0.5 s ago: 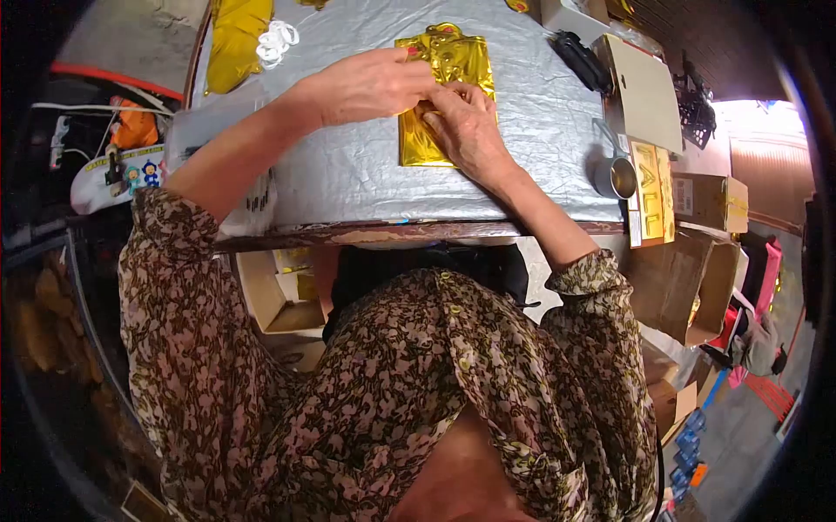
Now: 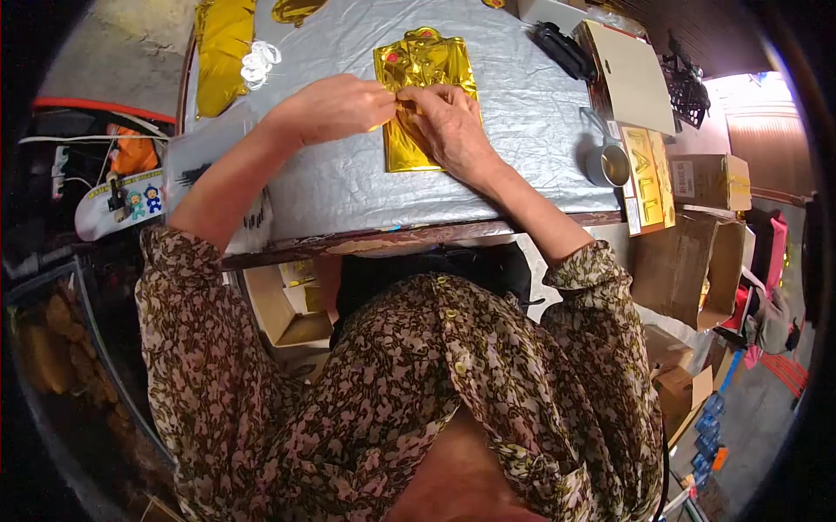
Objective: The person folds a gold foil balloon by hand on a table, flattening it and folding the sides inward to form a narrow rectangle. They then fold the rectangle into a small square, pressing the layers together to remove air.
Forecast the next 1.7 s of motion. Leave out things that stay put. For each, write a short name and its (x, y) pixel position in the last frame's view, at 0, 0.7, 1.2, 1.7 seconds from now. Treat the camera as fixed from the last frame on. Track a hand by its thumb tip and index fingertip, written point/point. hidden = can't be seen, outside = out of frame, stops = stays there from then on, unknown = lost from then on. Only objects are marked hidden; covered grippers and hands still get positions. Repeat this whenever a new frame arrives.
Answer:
left hand: (375, 115)/(378, 112) (388, 109)/(395, 102) (380, 115)/(392, 102) (377, 112)/(388, 101)
right hand: (414, 120)/(403, 97) (413, 116)/(405, 95) (509, 100)/(486, 87) (494, 112)/(474, 95)

